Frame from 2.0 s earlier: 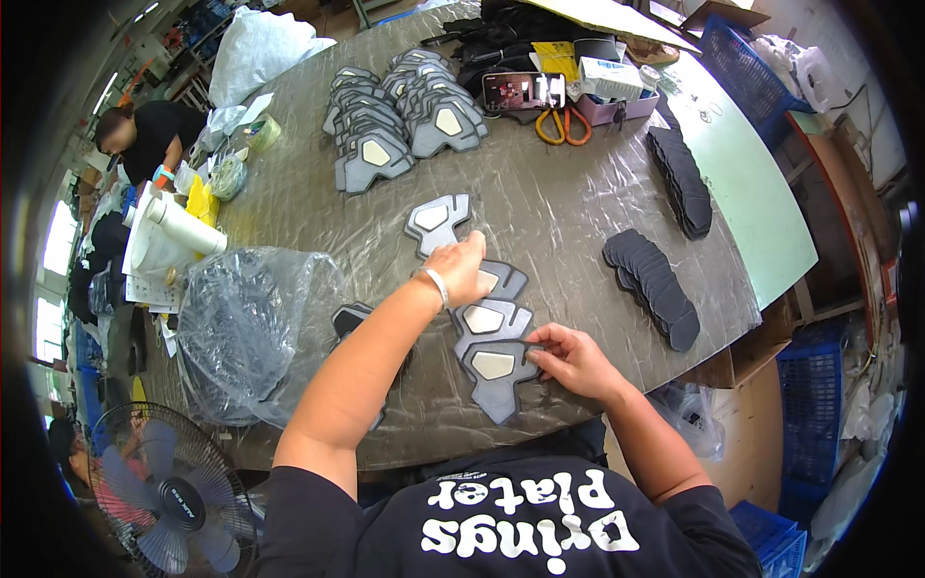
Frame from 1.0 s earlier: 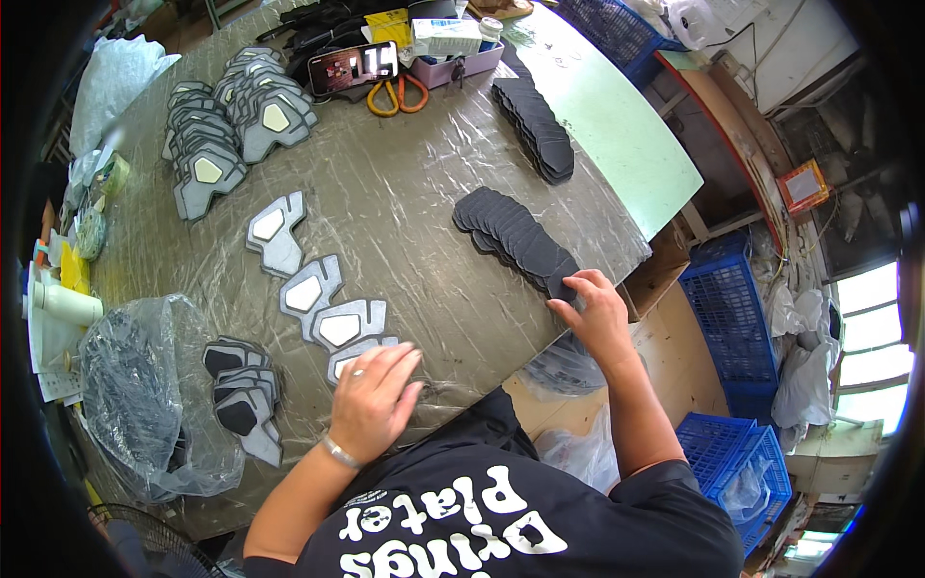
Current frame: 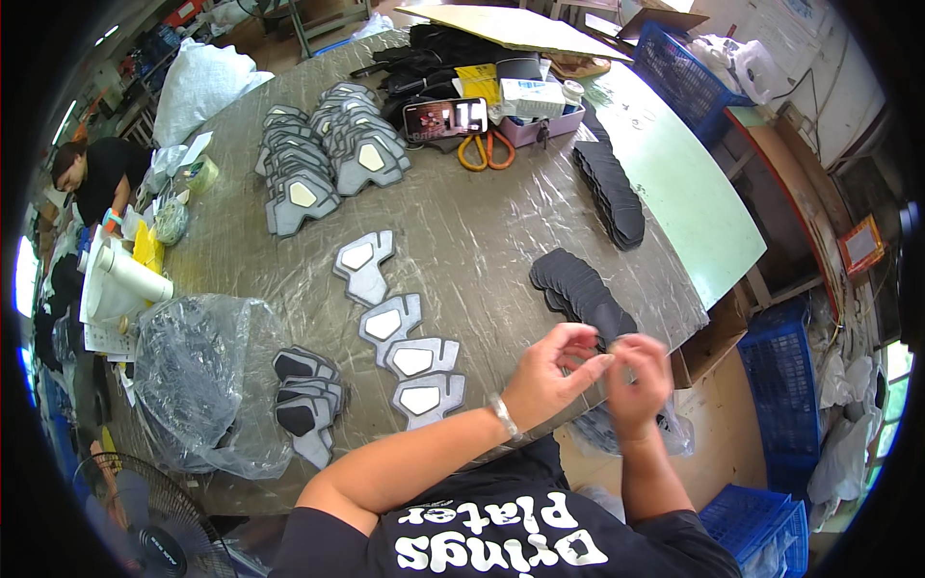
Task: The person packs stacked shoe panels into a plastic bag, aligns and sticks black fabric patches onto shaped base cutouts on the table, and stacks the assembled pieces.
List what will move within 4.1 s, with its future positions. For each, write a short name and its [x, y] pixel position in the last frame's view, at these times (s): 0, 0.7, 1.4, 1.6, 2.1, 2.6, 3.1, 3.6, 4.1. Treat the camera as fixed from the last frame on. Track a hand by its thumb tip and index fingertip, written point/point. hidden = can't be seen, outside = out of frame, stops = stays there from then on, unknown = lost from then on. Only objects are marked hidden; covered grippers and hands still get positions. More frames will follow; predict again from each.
grey shoe panel: [426, 400] [426, 400] [426, 400] [426, 400] [426, 400] [426, 400] [426, 400] [429, 408] [316, 435]
black fabric patch: [613, 351] [445, 417] [431, 402] [431, 401] [439, 402] [434, 402] [434, 399] [440, 399] [312, 431]
left hand: [596, 364]/[594, 337] [422, 418]/[427, 409] [427, 441]/[412, 419] [428, 441]/[416, 420] [426, 438]/[426, 410] [430, 441]/[428, 409] [433, 450]/[428, 412] [440, 451]/[433, 413] [308, 428]/[295, 403]
right hand: [615, 351]/[620, 348] [470, 413]/[480, 421] [451, 401]/[464, 415] [451, 400]/[463, 413] [452, 401]/[464, 414] [444, 419]/[443, 397] [467, 450]/[445, 408] [465, 427]/[455, 378] [435, 400]/[436, 348]

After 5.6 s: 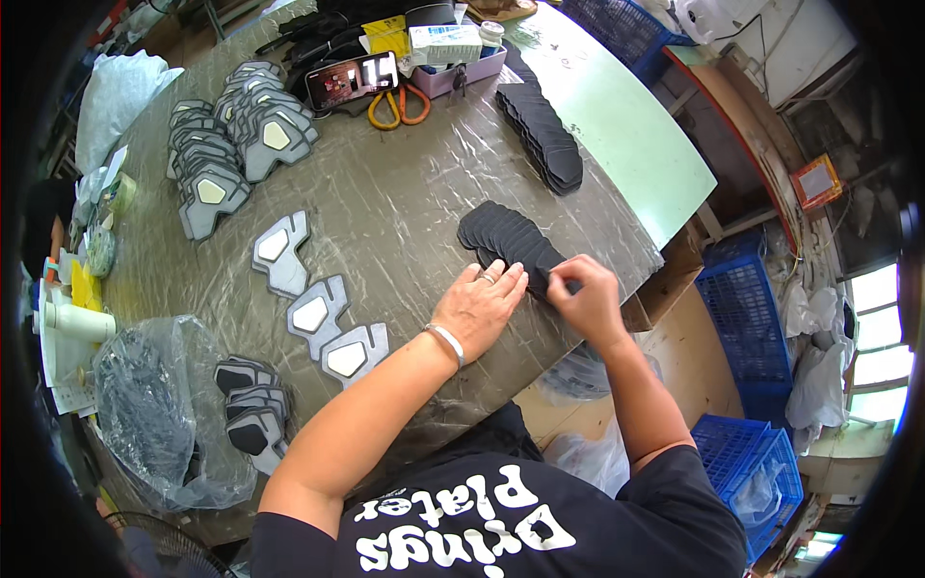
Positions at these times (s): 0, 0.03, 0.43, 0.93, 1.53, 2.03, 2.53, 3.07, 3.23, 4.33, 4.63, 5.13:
black fabric patch: [551, 280] [553, 276] [557, 296] [356, 365] [340, 362] [331, 356] [337, 357] [330, 357] [333, 357] [328, 351] stops
left hand: [509, 302]/[520, 275] [510, 300]/[520, 273] [516, 302]/[507, 272] [357, 373]/[359, 363] [369, 406]/[353, 385] [371, 406]/[353, 381] [359, 404]/[346, 392] [363, 409]/[358, 383] [364, 407]/[360, 384] [369, 396]/[357, 364] [371, 397]/[356, 363] [379, 412]/[359, 375]
right hand: [548, 278]/[551, 279] [563, 267]/[564, 269] [541, 279]/[543, 273] [410, 357]/[416, 340] [388, 361]/[396, 377] stops

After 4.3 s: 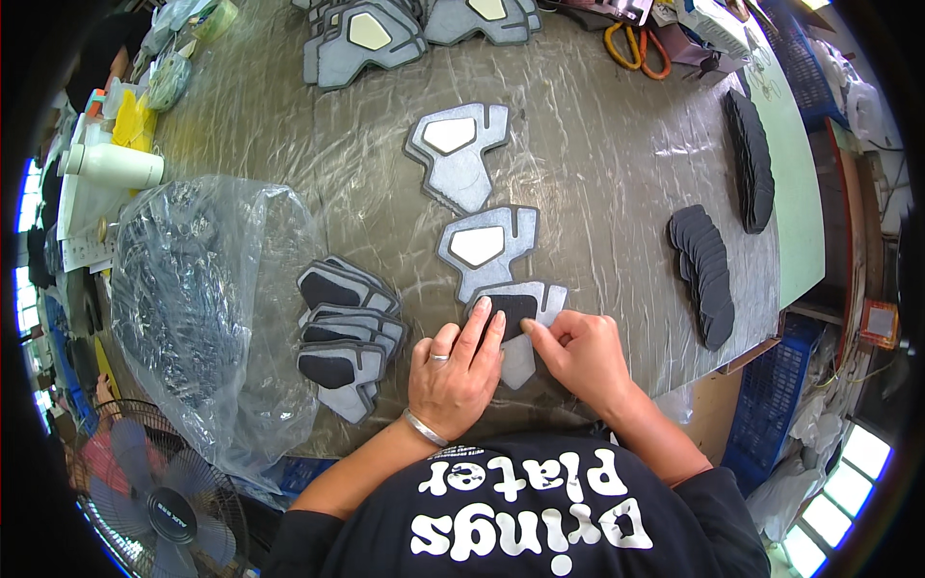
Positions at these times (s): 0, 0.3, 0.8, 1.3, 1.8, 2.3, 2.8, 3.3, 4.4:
black fabric patch: [513, 312] [513, 312] [513, 312] [513, 312] [513, 312] [510, 318] [512, 385] [516, 318] [524, 321]
left hand: [490, 354]/[498, 319] [492, 355]/[496, 316] [491, 374]/[492, 330] [500, 372]/[495, 327] [495, 371]/[499, 332] [503, 359]/[487, 304] [508, 347]/[476, 283] [520, 355]/[470, 282] [518, 385]/[511, 347]
right hand: [534, 329]/[541, 333] [501, 369]/[499, 309] [519, 373]/[511, 323] [514, 345]/[500, 298] [525, 367]/[514, 332] [526, 317]/[545, 299] [501, 364]/[514, 363] [551, 299]/[554, 302] [554, 309]/[570, 273]

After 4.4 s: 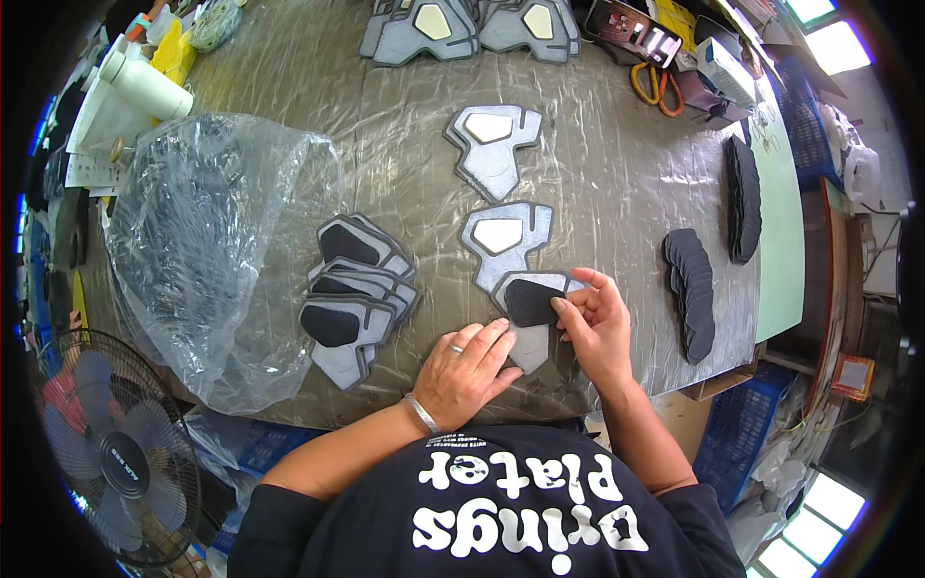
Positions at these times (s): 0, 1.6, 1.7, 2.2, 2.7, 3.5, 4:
black fabric patch: [532, 302] [571, 314] [553, 309] [540, 304] [535, 306] [530, 304] [527, 304]
left hand: [510, 373]/[511, 332] [473, 349]/[480, 318] [474, 347]/[481, 316] [472, 349]/[483, 320] [498, 359]/[507, 330] [499, 359]/[513, 326] [503, 348]/[518, 310]
right hand: [555, 302]/[571, 273] [588, 315]/[579, 287] [571, 314]/[573, 282] [559, 310]/[571, 277] [556, 306]/[575, 271] [548, 306]/[570, 271] [543, 306]/[564, 273]

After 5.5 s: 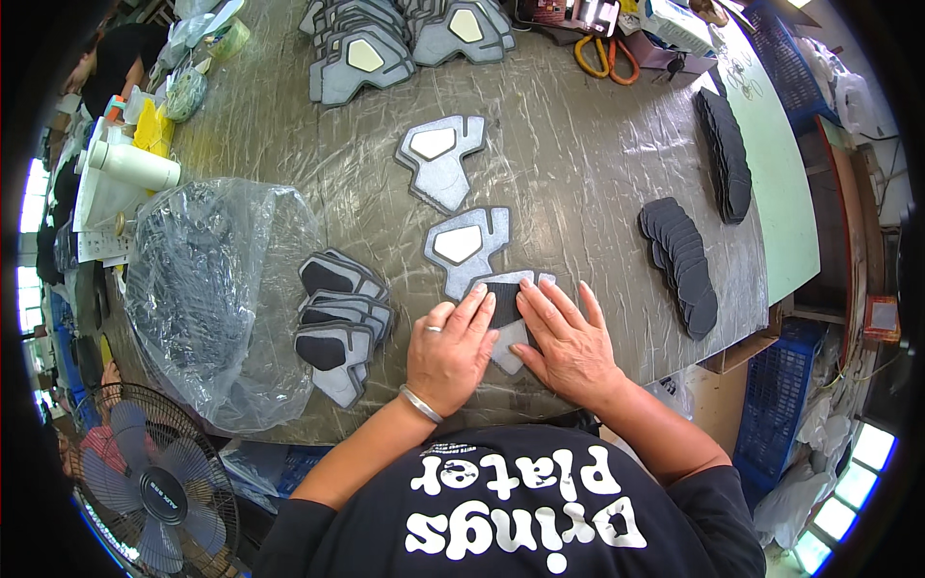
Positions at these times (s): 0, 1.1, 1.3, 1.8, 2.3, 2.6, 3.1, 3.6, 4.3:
grey shoe panel: [509, 314] [496, 352] [463, 378] [364, 341] hidden hidden hidden hidden hidden
black fabric patch: [503, 303] [497, 333] [464, 366] [367, 330] hidden hidden hidden hidden hidden
stack of grey panels with black patches: [344, 314] [344, 314] [344, 314] [346, 306] [371, 340] [386, 363] [390, 333] [294, 337] [219, 317]
clear plastic bag of shoe panels: [221, 299] [221, 299] [221, 299] [221, 299] [221, 299] [221, 299] [221, 299] [197, 302] [180, 331]
left hand: [490, 333]/[492, 296] [503, 337]/[467, 278] [469, 369]/[420, 306] [387, 355]/[302, 326] [404, 379]/[300, 331] [415, 387]/[334, 324] [403, 359]/[344, 319] [265, 394]/[251, 387] [220, 409]/[206, 411]
right hand: [519, 348]/[524, 300] [527, 322]/[528, 287] [492, 348]/[488, 314] [338, 317]/[363, 221] [413, 367]/[383, 255] [424, 402]/[376, 298] [419, 357]/[385, 285] [275, 332]/[277, 323] [220, 334]/[218, 317]

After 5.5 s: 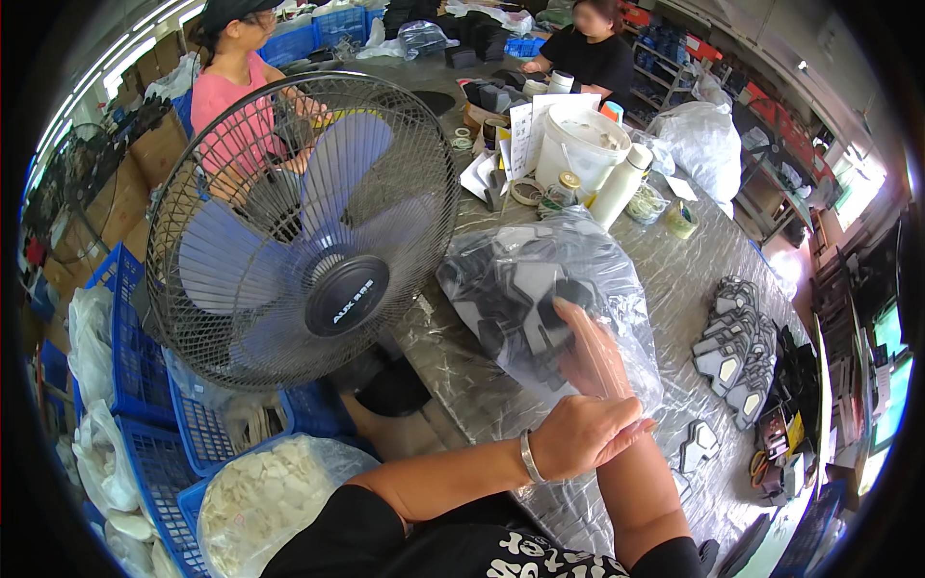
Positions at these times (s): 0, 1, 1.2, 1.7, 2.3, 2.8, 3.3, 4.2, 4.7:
stack of grey panels with black patches: [552, 312] [530, 289] [532, 293] [521, 286] [509, 274] [487, 273] hidden hidden hidden
clear plastic bag of shoe panels: [551, 308] [555, 307] [557, 311] [549, 312] [552, 309] [562, 316] [555, 342] [550, 317] [550, 317]
left hand: [652, 427]/[629, 426] [644, 436]/[620, 433] [641, 443]/[616, 440] [630, 452]/[601, 447] [630, 457]/[603, 451] [621, 456]/[600, 449] [540, 475]/[547, 463] [671, 414]/[684, 406] [681, 397]/[690, 390]
right hand: [555, 335]/[559, 300] [556, 295]/[547, 308] [550, 308]/[545, 310] [542, 301]/[547, 307] [540, 276]/[549, 271] [511, 287]/[523, 258] [614, 517]/[616, 519] [694, 448]/[705, 440] [705, 440]/[707, 435]

